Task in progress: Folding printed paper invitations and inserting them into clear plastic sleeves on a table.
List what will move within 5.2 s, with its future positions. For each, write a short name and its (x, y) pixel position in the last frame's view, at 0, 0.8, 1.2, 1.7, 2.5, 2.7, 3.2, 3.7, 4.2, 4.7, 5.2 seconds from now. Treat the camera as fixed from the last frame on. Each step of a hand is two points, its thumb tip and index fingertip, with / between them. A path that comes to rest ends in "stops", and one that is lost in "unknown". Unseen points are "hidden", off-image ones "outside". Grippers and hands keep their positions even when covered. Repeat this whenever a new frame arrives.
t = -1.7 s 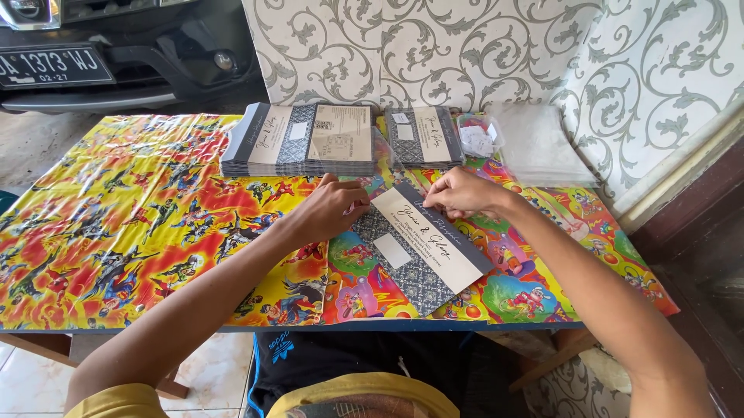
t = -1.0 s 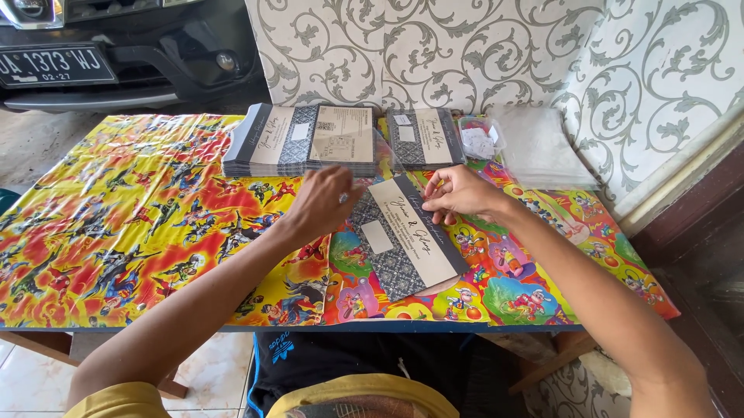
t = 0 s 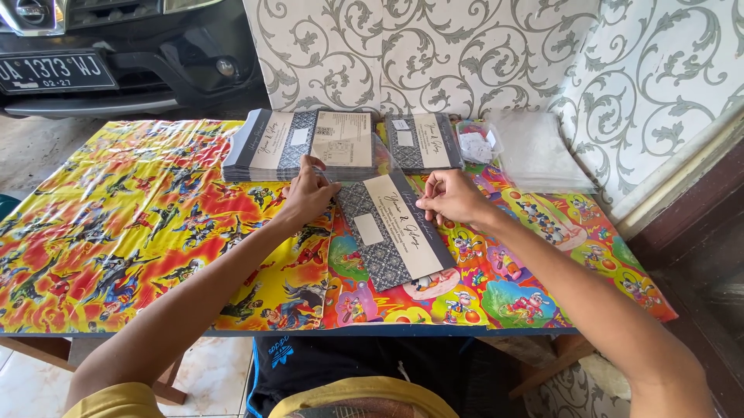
folded navy and cream invitation: (393, 230) (390, 221) (388, 216) (386, 215) (381, 203) (380, 202) (377, 194) (371, 187) (366, 178) (363, 175) (362, 173)
left hand: (338, 187)/(323, 169) (338, 188)/(325, 171) (339, 186)/(327, 171) (339, 188)/(329, 174) (339, 189)/(328, 174) (339, 188)/(328, 174) (337, 186)/(328, 172) (338, 188)/(329, 173) (339, 189)/(334, 178) (340, 189)/(338, 184) (340, 188)/(339, 183)
right hand: (423, 205)/(427, 200) (424, 204)/(430, 196) (425, 208)/(429, 197) (426, 214)/(429, 204) (403, 249)/(399, 211) (405, 248)/(395, 215) (405, 236)/(403, 219) (402, 227)/(407, 224) (401, 216)/(408, 217) (397, 209)/(405, 211) (393, 211)/(398, 208)

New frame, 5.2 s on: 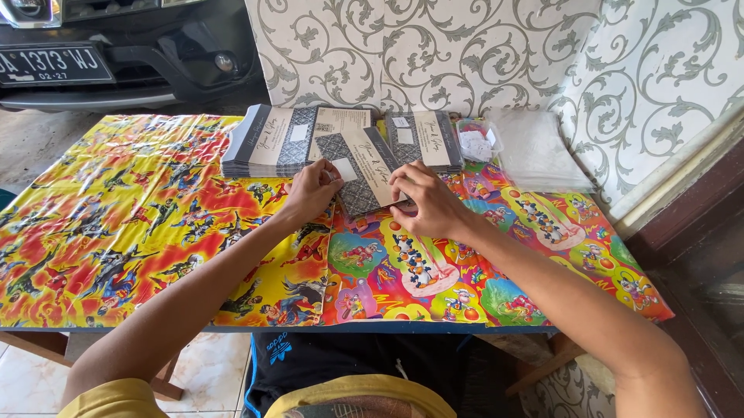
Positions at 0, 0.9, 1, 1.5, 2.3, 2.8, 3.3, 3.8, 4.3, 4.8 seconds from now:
small white paper label: hidden hidden hidden hidden hidden hidden hidden hidden (468, 139) (442, 135)
left hand: (340, 185)/(338, 180) (339, 184)/(330, 170) (339, 180)/(328, 163) (381, 216)/(382, 190) (376, 209)/(377, 190) (374, 209)/(377, 193) (375, 211)/(373, 198) stops
right hand: (393, 208)/(399, 205) (389, 210)/(395, 210) (394, 199)/(397, 201) (463, 140)/(474, 134) (452, 151)/(472, 149) (451, 154)/(470, 151) (451, 153)/(473, 150) (453, 154)/(471, 151) (460, 135)/(466, 139) (446, 146)/(443, 133)

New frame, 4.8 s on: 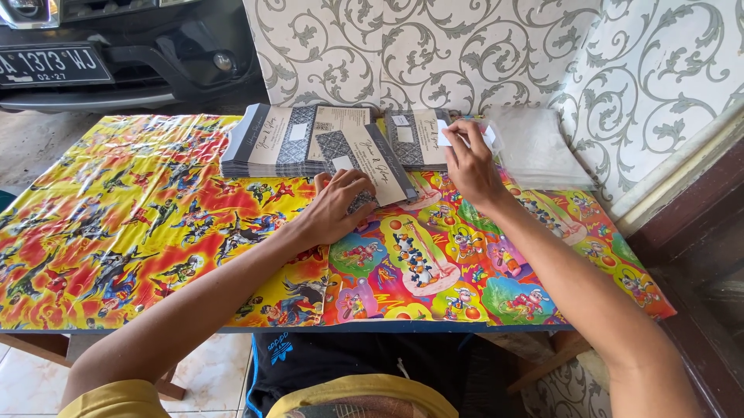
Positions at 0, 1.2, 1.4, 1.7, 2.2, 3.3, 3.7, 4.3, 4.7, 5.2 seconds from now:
small white paper label: (443, 134) (424, 157) stops
right hand: (446, 144)/(444, 131) (426, 160)/(428, 159) stops

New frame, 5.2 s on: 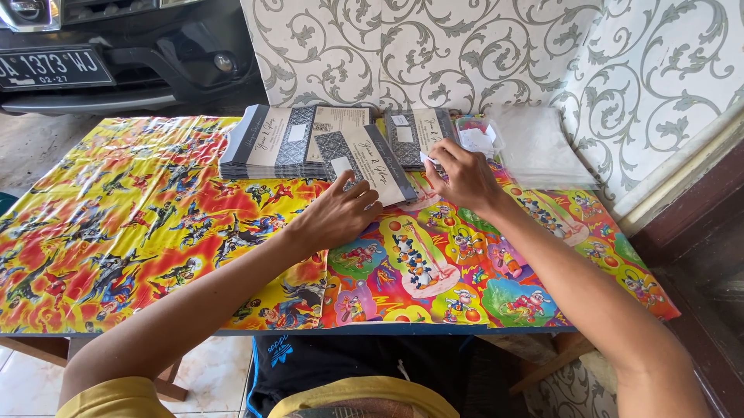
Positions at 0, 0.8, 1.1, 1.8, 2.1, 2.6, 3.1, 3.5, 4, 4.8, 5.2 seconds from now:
left hand: (371, 209)/(370, 211) (375, 213)/(371, 215) (373, 212)/(372, 216) (379, 207)/(378, 186) (372, 215)/(374, 202) (373, 206)/(378, 203) (370, 207)/(377, 201) (370, 205)/(378, 206) (366, 207)/(370, 203) stops

